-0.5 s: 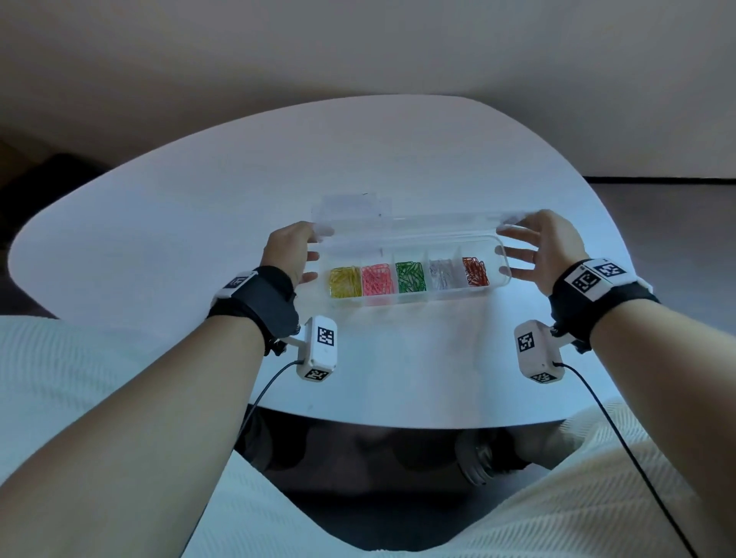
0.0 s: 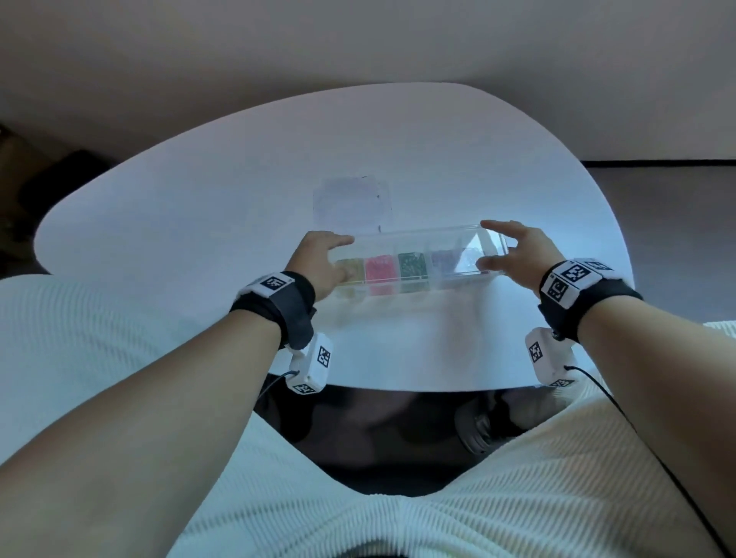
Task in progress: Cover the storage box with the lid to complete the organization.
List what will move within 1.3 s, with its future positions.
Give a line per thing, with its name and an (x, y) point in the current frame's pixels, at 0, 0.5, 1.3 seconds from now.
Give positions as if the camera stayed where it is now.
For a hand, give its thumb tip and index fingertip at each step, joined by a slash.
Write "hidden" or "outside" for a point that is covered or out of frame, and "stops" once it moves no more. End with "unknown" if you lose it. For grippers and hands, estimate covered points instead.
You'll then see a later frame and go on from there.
left hand: (354, 268)/(351, 237) (368, 286)/(372, 247) (378, 291)/(373, 248)
right hand: (476, 262)/(480, 222) (473, 258)/(464, 239) (481, 283)/(473, 265)

